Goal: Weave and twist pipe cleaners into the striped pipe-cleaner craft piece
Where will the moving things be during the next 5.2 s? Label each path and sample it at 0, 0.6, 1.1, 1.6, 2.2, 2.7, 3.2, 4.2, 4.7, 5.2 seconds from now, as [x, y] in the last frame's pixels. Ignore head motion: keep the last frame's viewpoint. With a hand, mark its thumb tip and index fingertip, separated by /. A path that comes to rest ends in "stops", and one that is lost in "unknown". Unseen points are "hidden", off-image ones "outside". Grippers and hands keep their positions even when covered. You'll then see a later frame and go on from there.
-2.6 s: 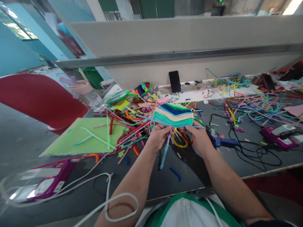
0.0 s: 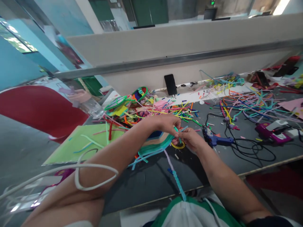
striped pipe-cleaner craft piece: [157, 140] [153, 145] [164, 138] [164, 138] [164, 143] [163, 145] [162, 142] [163, 143] [160, 141] [162, 147]
left hand: [176, 137]/[179, 130] [173, 135]/[176, 131] [169, 118]/[167, 115] [159, 119]/[154, 120] [159, 126]/[159, 128] [159, 127]/[160, 129] [157, 126]/[158, 128] [158, 126]/[157, 128] [153, 125]/[155, 126] [156, 129]/[157, 128]
right hand: [176, 135]/[176, 137] [180, 128]/[175, 129] [179, 129]/[177, 127] [182, 133]/[176, 128] [171, 136]/[170, 130] [171, 138]/[170, 133] [171, 137]/[170, 132] [188, 121]/[185, 123] [175, 130]/[175, 133] [179, 130]/[176, 130]

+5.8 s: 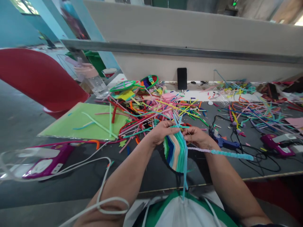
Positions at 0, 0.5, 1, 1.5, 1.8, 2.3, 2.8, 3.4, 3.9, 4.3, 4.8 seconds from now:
striped pipe-cleaner craft piece: [175, 150] [174, 149] [174, 151] [175, 150] [175, 150] [175, 149] [169, 143] [175, 134] [176, 132] [175, 133] [179, 118]
left hand: [180, 130]/[178, 130] [180, 129]/[178, 129] [182, 130]/[181, 129] [181, 127]/[180, 126] [181, 128]/[178, 128] [180, 127]/[177, 128] [182, 122]/[176, 124] [193, 124]/[192, 123] [189, 124]/[186, 123] [185, 129]/[184, 120] unknown
right hand: [184, 139]/[183, 137] [182, 137]/[182, 134] [182, 140]/[177, 134] [180, 138]/[178, 135] [181, 138]/[178, 134] [182, 138]/[178, 134] [190, 120]/[188, 118] [193, 117]/[197, 123] [194, 117]/[195, 123] [193, 118]/[195, 124] [202, 114]/[202, 119]

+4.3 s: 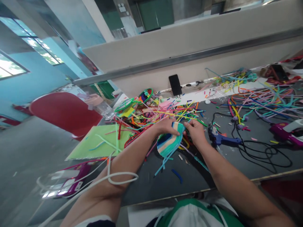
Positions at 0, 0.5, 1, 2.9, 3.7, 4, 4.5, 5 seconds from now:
striped pipe-cleaner craft piece: [170, 140] [171, 126] [164, 124] [162, 124] [168, 121] stops
right hand: [184, 123]/[188, 128] [192, 118]/[194, 122] [190, 120]/[190, 126] [182, 125]/[183, 125] [186, 123]/[187, 123] [186, 123]/[187, 124] [188, 122]/[188, 127] [187, 122]/[188, 127]

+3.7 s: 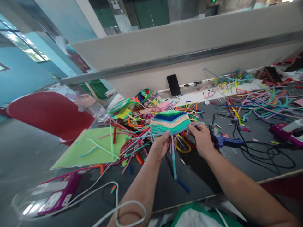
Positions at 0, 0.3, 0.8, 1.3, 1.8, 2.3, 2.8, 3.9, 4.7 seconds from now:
left hand: [171, 131]/[171, 127] [174, 132]/[172, 130] [174, 133]/[172, 132] [174, 132]/[171, 133] [172, 131]/[169, 132] [174, 132]/[171, 133] [174, 131]/[170, 133] [174, 132]/[172, 134] [174, 132]/[171, 135]
right hand: [189, 125]/[190, 125] [189, 125]/[189, 126] [191, 124]/[190, 129] [190, 124]/[190, 129] [190, 126]/[187, 127] [190, 124]/[189, 127] [189, 124]/[188, 128] [187, 127]/[186, 134] [188, 127]/[189, 132]

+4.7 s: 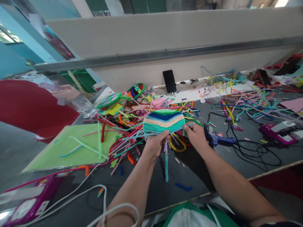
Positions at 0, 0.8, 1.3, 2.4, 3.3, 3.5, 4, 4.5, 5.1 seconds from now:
right hand: [184, 125]/[184, 130] [183, 127]/[183, 127] [190, 119]/[185, 121] [184, 126]/[184, 127] [180, 128]/[185, 123] [180, 129]/[184, 123] [183, 125]/[185, 126] stops

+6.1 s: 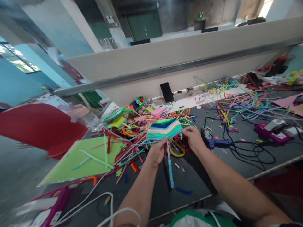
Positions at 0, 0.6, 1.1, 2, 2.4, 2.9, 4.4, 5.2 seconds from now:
striped pipe-cleaner craft piece: [164, 129] [163, 129] [170, 130] [165, 146] [163, 150] [166, 153] [165, 152] [161, 152]
left hand: [167, 138]/[166, 137] [167, 137]/[165, 136] [169, 140]/[176, 144] [179, 136]/[180, 132] [177, 137]/[176, 135] [179, 138]/[177, 139] [177, 137]/[175, 137] [173, 136]/[172, 136]
right hand: [182, 130]/[184, 131] [181, 129]/[184, 131] [184, 128]/[187, 129] [179, 133]/[183, 134] [179, 132]/[183, 136] [179, 133]/[184, 136] [181, 127]/[183, 128] [176, 137]/[173, 134]

